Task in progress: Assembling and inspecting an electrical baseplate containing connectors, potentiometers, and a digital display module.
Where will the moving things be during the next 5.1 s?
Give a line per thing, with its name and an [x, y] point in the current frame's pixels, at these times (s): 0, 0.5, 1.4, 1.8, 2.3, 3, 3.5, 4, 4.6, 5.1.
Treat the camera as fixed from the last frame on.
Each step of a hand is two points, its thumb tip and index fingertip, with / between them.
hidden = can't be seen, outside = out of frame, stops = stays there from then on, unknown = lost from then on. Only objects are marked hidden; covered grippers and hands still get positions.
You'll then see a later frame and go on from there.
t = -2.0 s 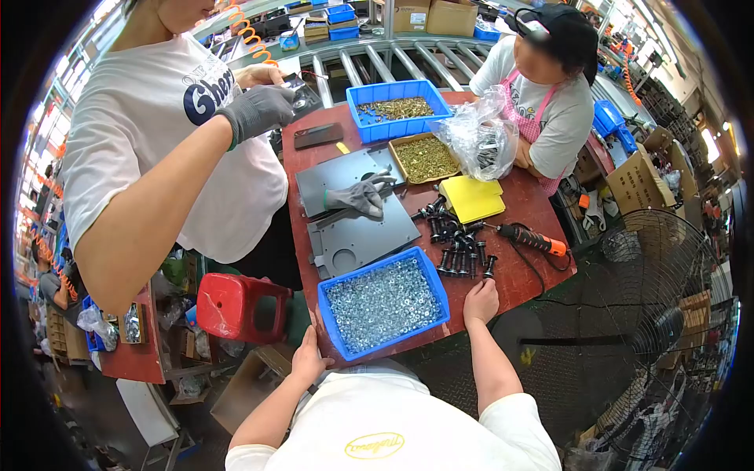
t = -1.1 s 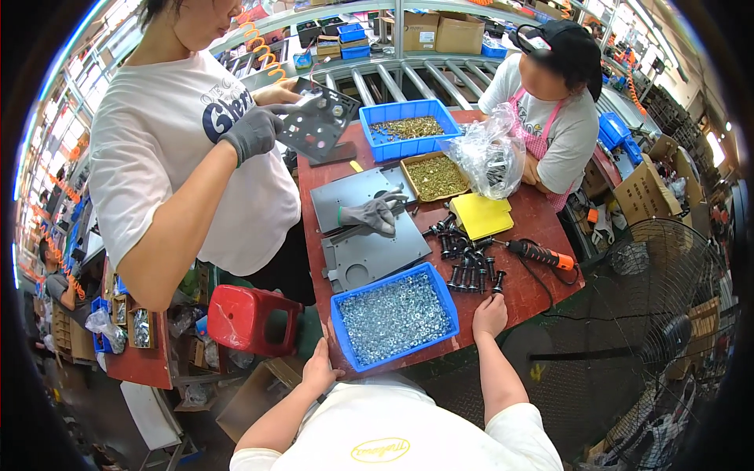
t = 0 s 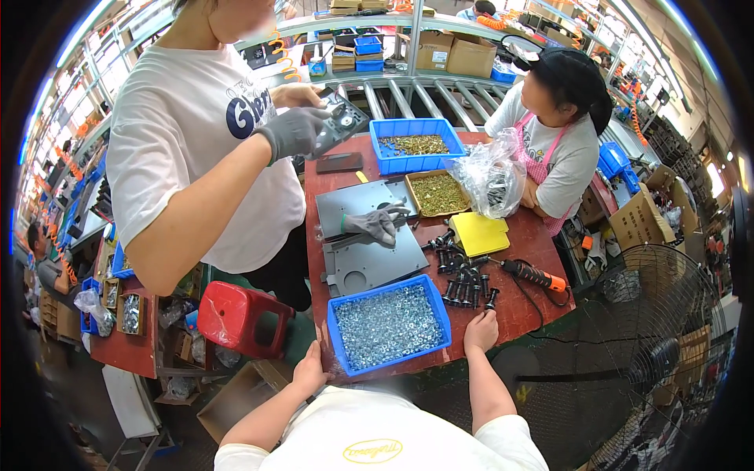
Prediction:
left hand: [332, 379]/[314, 341] [336, 373]/[321, 341] [337, 365]/[326, 335] stops

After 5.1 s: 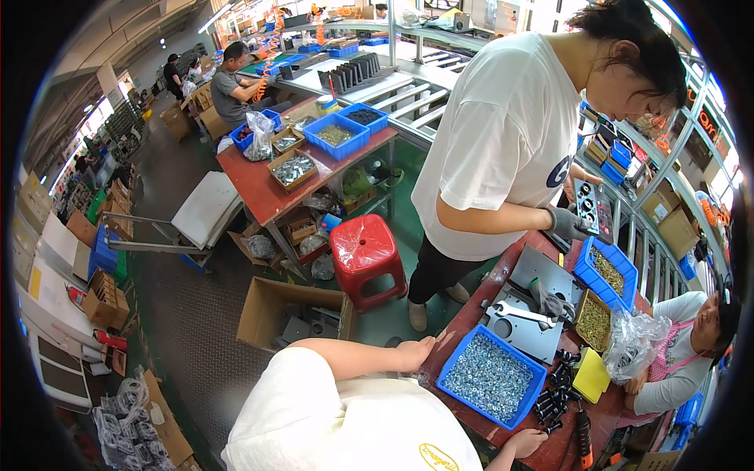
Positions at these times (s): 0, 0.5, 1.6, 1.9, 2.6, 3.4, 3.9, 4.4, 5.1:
left hand: [415, 364]/[433, 340] [416, 362]/[434, 341] [415, 363]/[433, 340] [416, 364]/[435, 340] [416, 365]/[435, 340] [409, 371]/[427, 337] [413, 366]/[431, 337] [367, 313]/[365, 300] [238, 143]/[231, 124]

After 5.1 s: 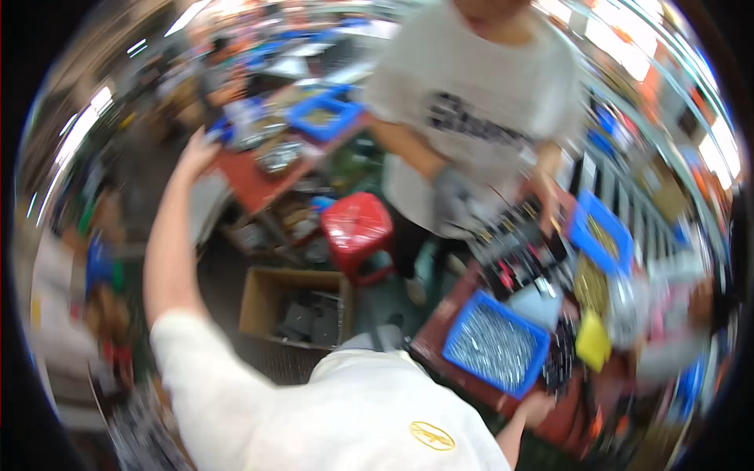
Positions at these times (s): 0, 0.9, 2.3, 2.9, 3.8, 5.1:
left hand: [217, 136]/[208, 119] [339, 323]/[339, 307] [367, 312]/[372, 299] [375, 295]/[382, 283] [372, 316]/[377, 305] [365, 319]/[370, 308]

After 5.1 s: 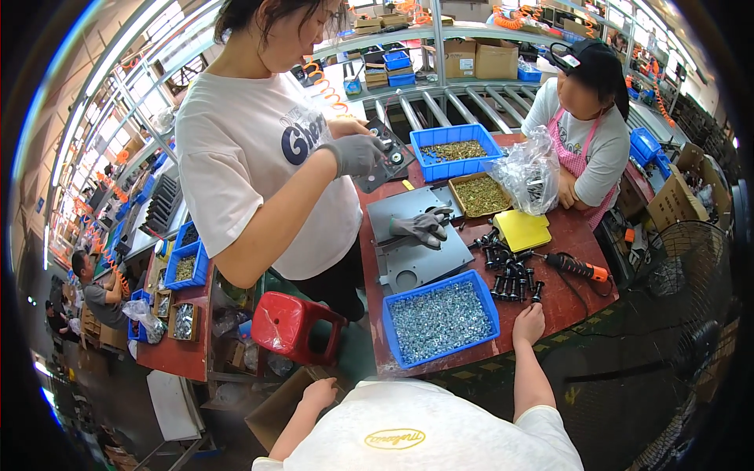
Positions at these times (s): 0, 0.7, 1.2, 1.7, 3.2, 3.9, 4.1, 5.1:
left hand: [336, 390]/[334, 379] [342, 392]/[341, 386] [343, 393]/[343, 385] [338, 395]/[339, 387] outside [376, 428]/[368, 422] [375, 432]/[369, 428] [356, 348]/[362, 352]

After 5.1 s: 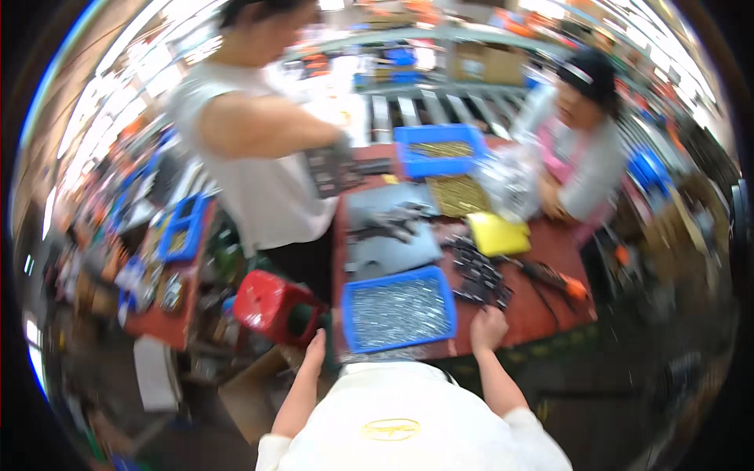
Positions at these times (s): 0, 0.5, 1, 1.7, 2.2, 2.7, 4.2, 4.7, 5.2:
right hand: [485, 311]/[486, 310] [476, 313]/[478, 311] [508, 305]/[510, 303] [515, 312]/[518, 309] [511, 310]/[514, 308] stops

